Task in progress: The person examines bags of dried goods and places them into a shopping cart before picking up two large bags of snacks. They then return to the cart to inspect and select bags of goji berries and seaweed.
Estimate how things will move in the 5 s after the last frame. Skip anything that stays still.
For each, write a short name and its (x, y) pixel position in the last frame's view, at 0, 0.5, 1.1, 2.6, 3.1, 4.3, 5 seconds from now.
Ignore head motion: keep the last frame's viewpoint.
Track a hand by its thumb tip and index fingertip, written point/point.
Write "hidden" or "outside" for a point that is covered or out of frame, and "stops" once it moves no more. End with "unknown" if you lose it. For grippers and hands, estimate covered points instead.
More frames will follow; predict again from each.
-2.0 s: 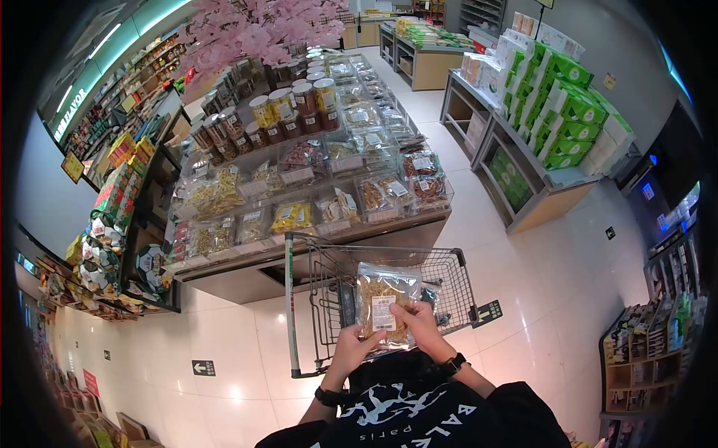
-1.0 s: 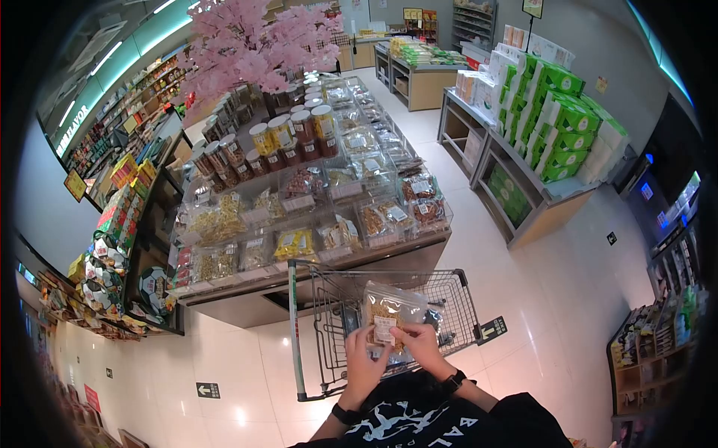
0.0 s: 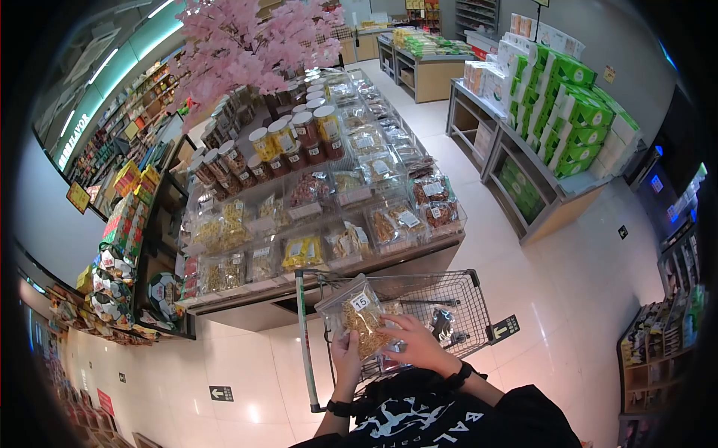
clear bag of golden dried herbs: (356, 318) (373, 310) (379, 216) hidden hidden (348, 176) (348, 176)
clear bag of golden dried herbs: hidden hidden (403, 308) (406, 341) (410, 346) (405, 358) (335, 383)
left hand: (356, 332)/(352, 322) (370, 320)/(358, 308) (312, 319)/(288, 314) (302, 322)/(302, 326) (300, 323)/(300, 326) (355, 398)/(353, 377) (298, 402)/(311, 398)
right hand: (388, 351)/(380, 329) (400, 332)/(379, 304) (388, 217)/(389, 216) (404, 331)/(403, 320) (402, 333)/(395, 324) (416, 380)/(414, 368) (359, 410)/(356, 399)

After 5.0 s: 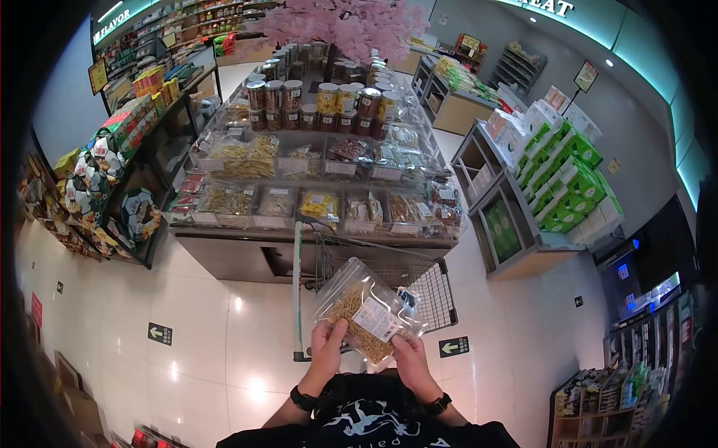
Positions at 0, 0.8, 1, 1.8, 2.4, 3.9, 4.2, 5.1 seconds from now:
clear bag of golden dried herbs: (366, 312) (418, 330) (441, 323) (486, 331) (492, 336) (502, 357) (483, 337) (428, 234)
left hand: (340, 318)/(349, 319) (423, 345)/(417, 322) (442, 347)/(434, 332) (488, 351)/(487, 324) (510, 364)/(493, 342) (517, 376)/(515, 370) (493, 354)/(489, 347) (417, 260)/(407, 253)
right hand: (393, 338)/(388, 329) (436, 349)/(431, 342) (456, 345)/(452, 340) (497, 347)/(489, 341) (521, 362)/(518, 347) (523, 379)/(517, 378) (515, 357)/(508, 354) (451, 240)/(446, 239)

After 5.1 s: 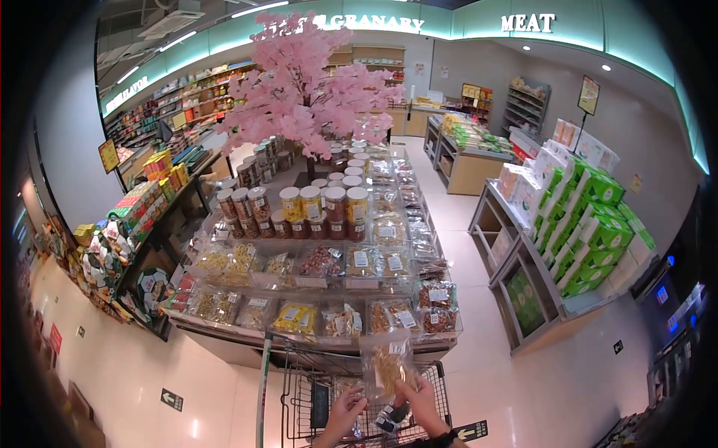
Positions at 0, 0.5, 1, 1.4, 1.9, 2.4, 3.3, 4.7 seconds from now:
clear bag of golden dried herbs: (388, 365) (394, 272) (393, 263) stops
bag of cream dried flowers: hidden (343, 396) (343, 396) (343, 396) (343, 396) (343, 396) (347, 395) (347, 427)
left hand: (363, 399)/(357, 389) (341, 425)/(332, 419) (336, 444)/(328, 438) (324, 436)/(314, 431) (262, 438)/(243, 430) (259, 408)/(254, 408) (255, 417)/(255, 415) (264, 431)/(277, 426)
right hand: (399, 384)/(398, 379) (405, 282)/(403, 285) (407, 321)/(402, 317) (422, 407)/(420, 405) (456, 414)/(455, 414) (456, 409)/(456, 407) (342, 406)/(350, 402) outside

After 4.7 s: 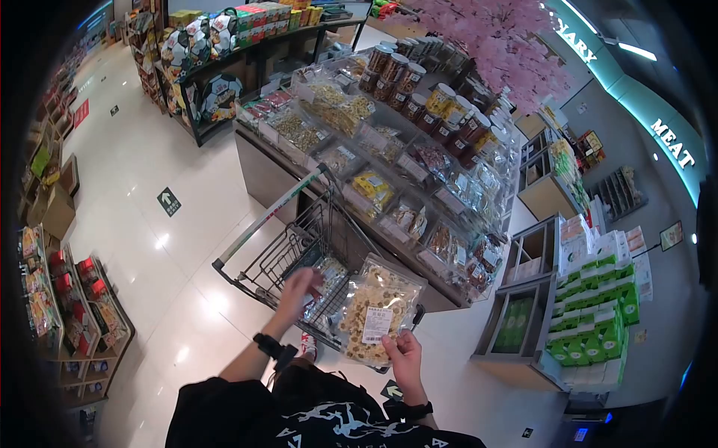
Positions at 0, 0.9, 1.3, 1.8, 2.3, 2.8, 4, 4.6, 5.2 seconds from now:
bag of cream dried flowers: (379, 312) (379, 380) (362, 377) (394, 370) (485, 370) (389, 341) (432, 302) (432, 273) (425, 248)
bag of greenish-white dried flowers: hidden (334, 385) (322, 380) (320, 362) (271, 333) (367, 364) (357, 302) (361, 271) (359, 247)
left hand: (307, 271)/(319, 272) (323, 402)/(323, 381) (324, 406)/(314, 379) (314, 385)/(304, 363) (262, 360)/(242, 335) (357, 384)/(332, 330) (348, 336)/(353, 315) (335, 288)/(356, 275) (334, 262)/(354, 250)
right hand: (384, 339)/(392, 343) (403, 410)/(399, 400) (365, 413)/(380, 395) (398, 401)/(412, 387) (481, 392)/(497, 379) (401, 373)/(405, 331) (454, 339)/(422, 309) (460, 305)/(426, 274) (450, 277)/(419, 249)

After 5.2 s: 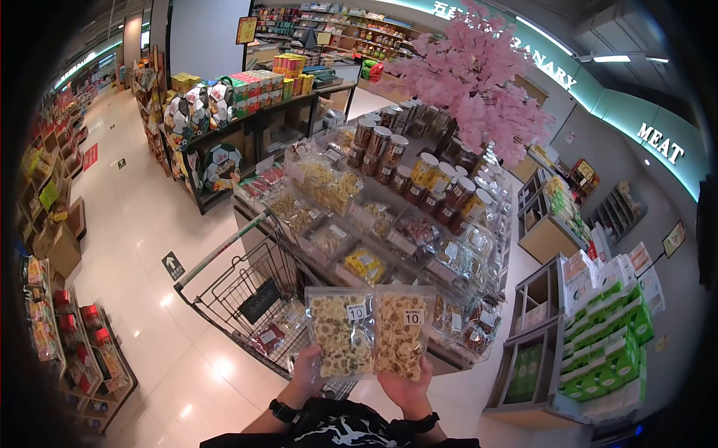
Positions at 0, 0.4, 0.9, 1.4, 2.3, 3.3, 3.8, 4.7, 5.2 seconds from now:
bag of cream dried flowers: (402, 330) (393, 328) (400, 330) (373, 322) (429, 286) (398, 200) (390, 196) hidden hidden
bag of greenish-white dried flowers: (340, 332) (336, 327) (326, 321) (299, 327) (316, 301) (329, 260) (329, 258) (378, 205) (379, 210)
left hand: (316, 346)/(336, 334) (307, 334)/(329, 328) (291, 320)/(327, 314) (273, 322)/(307, 313) (314, 299)/(331, 293) (336, 256)/(335, 251) (336, 256)/(336, 251) (348, 259)/(342, 259) (331, 280)/(324, 278)
right hand: (425, 358)/(395, 333) (418, 356)/(389, 332) (434, 349)/(399, 331) (411, 332)/(376, 320) (431, 291)/(409, 279) (406, 205)/(406, 206) (394, 210)/(392, 208) (386, 201)/(385, 203) (374, 225)/(370, 224)

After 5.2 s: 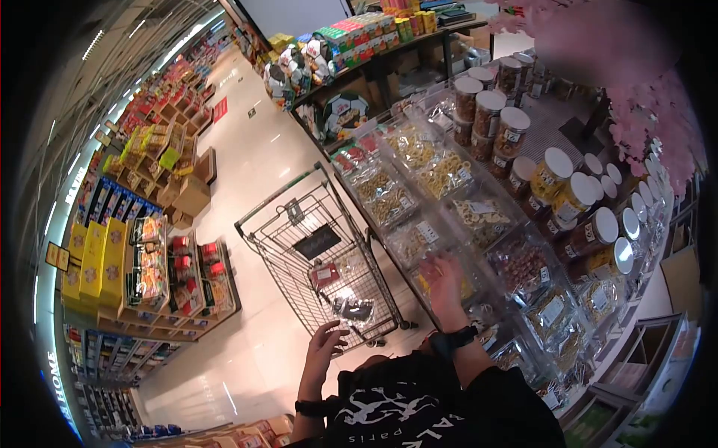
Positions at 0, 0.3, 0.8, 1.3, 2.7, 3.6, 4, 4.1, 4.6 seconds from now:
bag of pale yellow dried flowers: (353, 264) (353, 264) (353, 264) (353, 264) (351, 261) (323, 302) (285, 341) (277, 346) (255, 388)
metal shopping cart: (328, 263) (328, 263) (328, 263) (328, 263) (314, 257) (318, 257) stops
left hand: (337, 333)/(339, 323) (315, 345)/(317, 337) (275, 338)/(280, 332) (269, 315)/(270, 309) (276, 270)/(273, 268) (278, 275)/(274, 270) (271, 309)/(276, 306) (262, 325)/(270, 325) (248, 389)/(254, 378)
right hand: (440, 261)/(442, 253) (418, 291)/(415, 287) (377, 292)/(377, 288) (323, 319)/(325, 316) (349, 264)/(352, 270) (324, 308)/(329, 308) (287, 351)/(292, 352) (279, 359)/(283, 359) (255, 402)/(260, 398)

